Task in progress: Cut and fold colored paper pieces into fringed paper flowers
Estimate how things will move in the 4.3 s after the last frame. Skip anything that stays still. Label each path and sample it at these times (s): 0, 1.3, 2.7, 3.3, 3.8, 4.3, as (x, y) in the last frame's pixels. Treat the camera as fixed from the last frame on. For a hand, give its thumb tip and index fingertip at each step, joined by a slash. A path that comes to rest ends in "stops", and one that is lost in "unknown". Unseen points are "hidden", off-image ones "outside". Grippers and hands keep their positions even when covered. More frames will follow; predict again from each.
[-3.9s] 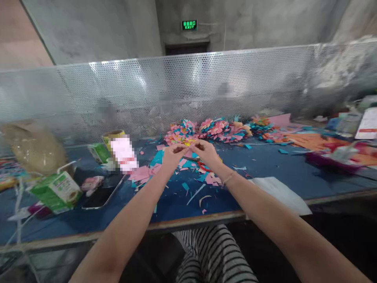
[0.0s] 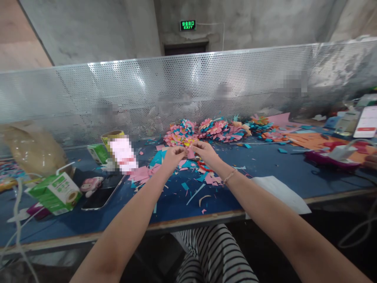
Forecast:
left hand: (188, 152)/(188, 154) (187, 150)/(186, 150) (190, 150)/(188, 145) stops

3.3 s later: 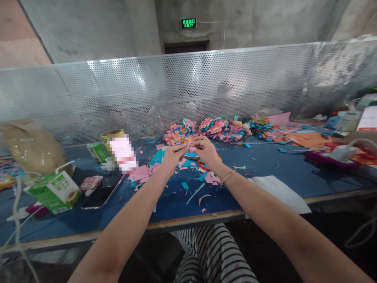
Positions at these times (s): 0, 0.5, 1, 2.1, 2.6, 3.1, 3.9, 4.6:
small pink paper piece: (191, 148) (191, 147) (188, 150) (183, 160) (185, 165) (185, 165) (186, 153) (186, 154)
left hand: (189, 148)/(189, 144) (188, 147)/(189, 145) (185, 148)/(187, 145) (185, 154)/(183, 158) (156, 156)/(153, 157) unknown
right hand: (190, 148)/(190, 147) (191, 148)/(195, 143) (188, 149)/(189, 150) (186, 153)/(188, 157) (190, 165)/(188, 167) (189, 165)/(186, 166) (189, 151)/(187, 150) (190, 152)/(186, 153)

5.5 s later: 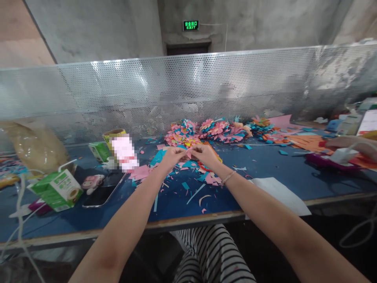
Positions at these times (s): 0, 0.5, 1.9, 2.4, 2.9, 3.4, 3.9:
left hand: (188, 152)/(188, 154) (187, 158)/(187, 158) (189, 157)/(185, 156) (191, 157)/(188, 157) (188, 158)/(189, 155) (145, 135)/(147, 131) (190, 153)/(191, 157)
right hand: (189, 151)/(191, 155) (189, 154)/(189, 158) (191, 151)/(191, 154) (191, 152)/(191, 155) (190, 151)/(191, 154) (209, 138)/(208, 140) (191, 153)/(191, 155)

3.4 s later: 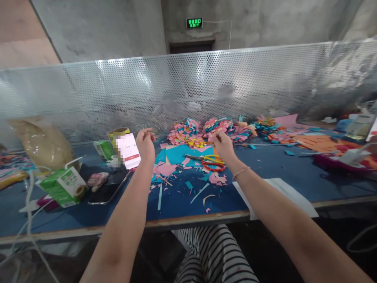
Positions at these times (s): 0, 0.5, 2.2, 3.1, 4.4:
left hand: (149, 134)/(151, 130) (194, 152)/(195, 156) (152, 171)/(154, 173) (134, 169)/(135, 171) (153, 147)/(152, 146)
right hand: (213, 137)/(213, 139) (195, 152)/(195, 154) (193, 155)/(195, 158) stops

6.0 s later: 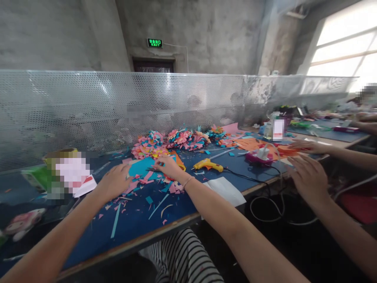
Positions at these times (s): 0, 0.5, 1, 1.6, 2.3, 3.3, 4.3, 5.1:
left hand: (133, 176)/(134, 166) (157, 167)/(154, 167) (155, 166)/(153, 168) (155, 166)/(152, 168) (152, 168)/(151, 167) (152, 169)/(150, 165) stops

